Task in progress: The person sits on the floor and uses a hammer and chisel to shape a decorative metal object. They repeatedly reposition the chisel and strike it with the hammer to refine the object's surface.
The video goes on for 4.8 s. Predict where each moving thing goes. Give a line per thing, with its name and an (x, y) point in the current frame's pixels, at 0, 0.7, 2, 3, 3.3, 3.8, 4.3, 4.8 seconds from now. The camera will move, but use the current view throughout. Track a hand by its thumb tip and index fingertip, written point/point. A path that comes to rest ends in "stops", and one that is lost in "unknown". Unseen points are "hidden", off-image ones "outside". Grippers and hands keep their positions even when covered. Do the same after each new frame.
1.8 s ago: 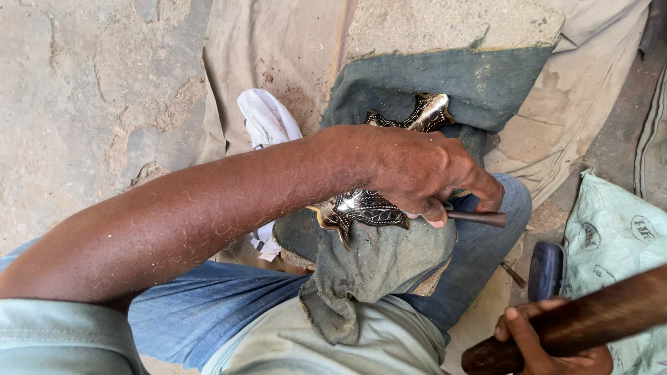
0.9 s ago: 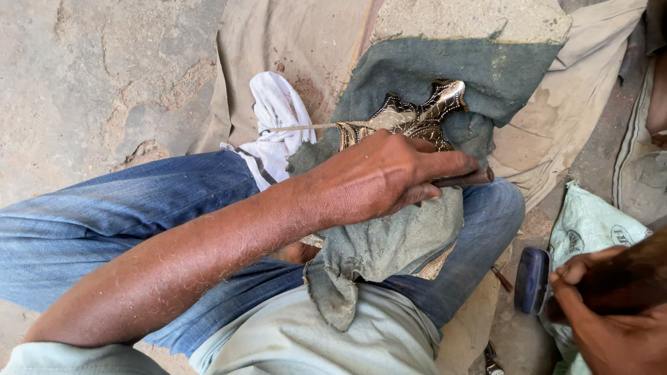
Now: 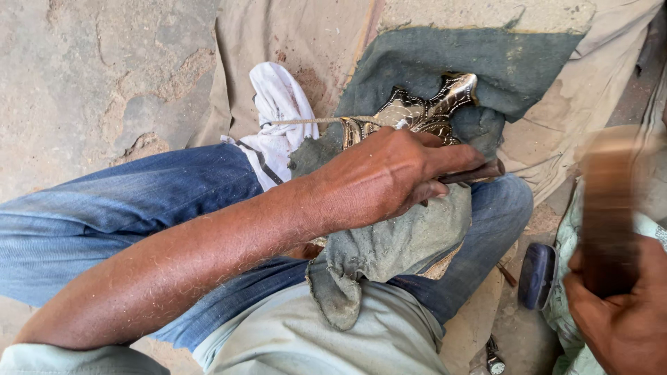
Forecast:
dark metal chisel: (469, 174) (466, 174) (460, 178) (460, 190) (462, 191) (462, 161) (424, 155) (437, 164)
wooden stick mallet: (610, 214) (589, 216) (639, 232) (628, 255) (620, 242) (537, 238) (596, 282) (601, 211)
left hand: (448, 198)/(484, 155) (445, 197)/(482, 153) (439, 202)/(478, 159) (434, 210)/(485, 176) (433, 209)/(484, 177) (432, 187)/(476, 149) (415, 182)/(430, 137) (417, 192)/(445, 146)
right hand: (577, 264)/(598, 237) (563, 274)/(582, 238) (566, 265)/(589, 244) (553, 268)/(576, 258) (553, 263)/(574, 258) (495, 275)/(509, 260) (557, 271)/(619, 222) (616, 258)/(597, 259)

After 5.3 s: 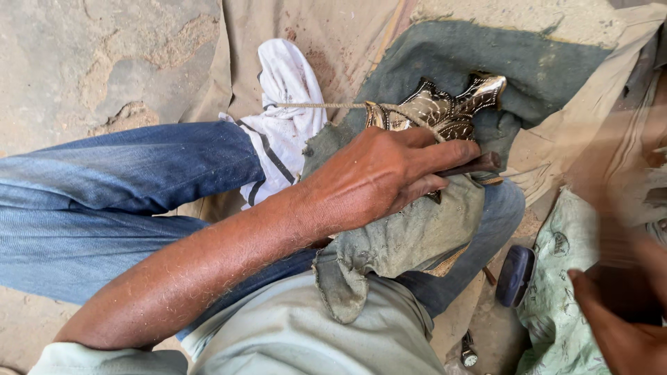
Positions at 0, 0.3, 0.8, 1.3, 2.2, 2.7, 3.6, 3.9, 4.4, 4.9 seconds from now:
dark metal chisel: (467, 167) (468, 169) (473, 177) (475, 177) (457, 134) (463, 140) (466, 145) stops
wooden stick mallet: (610, 224) (575, 229) (631, 241) (566, 239) (630, 127) (541, 134) (610, 124) (527, 151) (611, 163) (577, 158)
left hand: (444, 191)/(477, 148) (445, 193)/(479, 150) (454, 198)/(490, 159) (455, 196)/(492, 158) (447, 170)/(472, 121) (445, 170)/(470, 124) (445, 171)/(475, 126) (444, 174)/(476, 131) (444, 173)/(478, 128) (445, 173)/(477, 125)
right hand: (576, 275)/(592, 276) (571, 277)/(581, 258) (552, 280)/(593, 247) (572, 272)/(601, 262) (566, 225)/(580, 223) (563, 205)/(574, 176) (547, 193)/(563, 164) (543, 214)/(550, 201) (566, 219)/(566, 200) (561, 219)/(580, 187)

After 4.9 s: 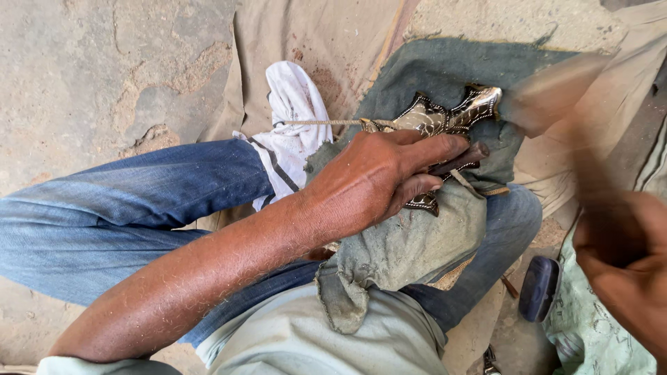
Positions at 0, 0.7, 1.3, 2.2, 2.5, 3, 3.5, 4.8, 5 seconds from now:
dark metal chisel: (457, 160) (454, 162) (452, 164) (442, 167) (448, 166) (442, 167) (445, 161) (445, 175) (442, 163)
wooden stick mallet: (589, 167) (558, 164) (598, 159) (550, 188) (641, 167) (554, 184) (638, 149) (576, 182) (603, 165)
left hand: (439, 187)/(468, 140) (437, 187)/(466, 144) (434, 190)/(464, 145) (429, 189)/(454, 144) (430, 193)/(459, 148) (428, 190)/(455, 143) (427, 192)/(453, 145) (423, 196)/(447, 155) (425, 190)/(447, 142)
right hand: (575, 232)/(594, 197) (570, 241)/(574, 204) (573, 234)/(584, 196) (590, 223)/(589, 202) (625, 214)/(615, 194) (616, 215)/(603, 193) (611, 218)/(611, 194) (576, 238)/(594, 213) (586, 235)/(606, 216)

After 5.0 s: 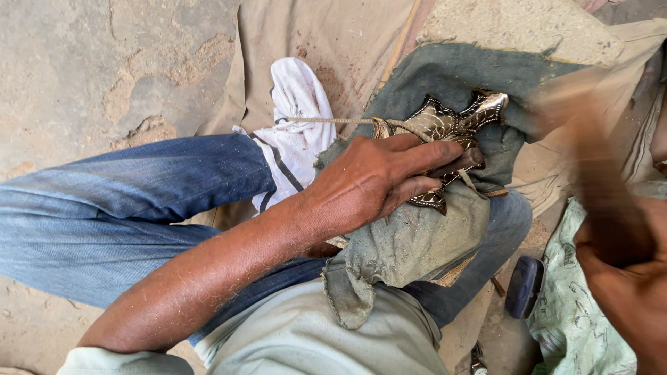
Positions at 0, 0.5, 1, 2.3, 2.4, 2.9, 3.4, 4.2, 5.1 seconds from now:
dark metal chisel: (455, 165) (455, 165) (457, 166) (456, 168) (458, 177) (497, 175) (499, 177) (501, 185) (507, 189)
wooden stick mallet: (596, 172) (627, 167) (642, 217) (636, 267) (565, 211) (570, 231) (574, 255) (577, 228) (574, 241)
left hand: (437, 190)/(461, 145) (437, 189)/(461, 145) (439, 190)/(465, 145) (437, 193)/(461, 152) (440, 197)/(463, 159) (473, 196)/(506, 158) (474, 202)/(508, 163) (477, 210)/(514, 176) (479, 213)/(512, 182)
right hand: (578, 237)/(598, 219) (573, 224)/(585, 194) (596, 239)/(626, 217) (591, 251)/(601, 255) (591, 254)/(601, 250) (492, 264)/(517, 250) (534, 257)/(557, 238) (525, 270)/(540, 255) (513, 277)/(532, 265)

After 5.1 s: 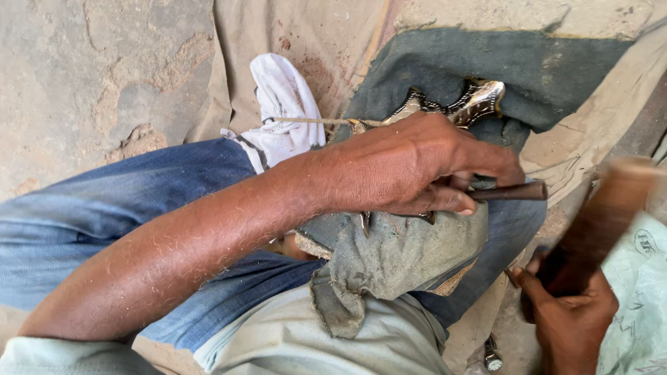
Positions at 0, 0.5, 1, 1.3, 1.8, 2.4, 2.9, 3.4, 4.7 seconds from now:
dark metal chisel: (503, 193) (492, 205) (493, 213) (494, 214) (482, 184) (456, 182) hidden hidden (399, 166)
wooden stick mallet: (594, 234) (632, 297) (589, 274) (644, 294) (627, 341) (608, 193) (517, 241) (514, 233) outside
left hand: (472, 220)/(509, 185) (465, 226)/(514, 187) (466, 233)/(522, 197) (465, 233)/(527, 198) (467, 218)/(491, 182) (445, 209)/(458, 173) outside outside (399, 197)/(406, 153)
right hand: (524, 275)/(545, 262) (561, 295)/(581, 285) (557, 314)/(581, 315) (552, 323)/(579, 308) (577, 306)/(600, 303) (610, 255)/(639, 240) (489, 239)/(503, 228) (493, 232)/(503, 220) (587, 271)/(614, 232)

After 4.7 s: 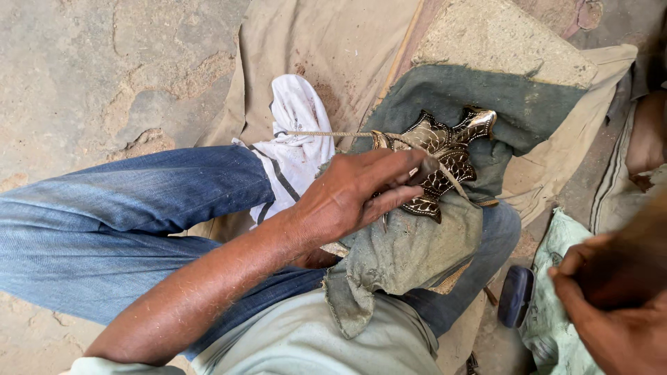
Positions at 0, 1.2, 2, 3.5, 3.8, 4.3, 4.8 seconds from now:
dark metal chisel: (421, 172) (423, 185) (421, 184) (490, 188) stops
wooden stick mallet: (627, 255) (506, 189) (528, 216) (526, 228) (572, 235) (546, 220) (568, 214)
left hand: (419, 198)/(427, 161) (418, 205)/(431, 170) (416, 201)/(428, 169) (472, 189)/(506, 173) stops
right hand: (563, 273)/(582, 239) (573, 248)/(563, 206) (587, 264)/(597, 239) (513, 266)/(524, 247) (517, 260)/(533, 238) (513, 253)/(531, 237) (513, 250)/(531, 234)

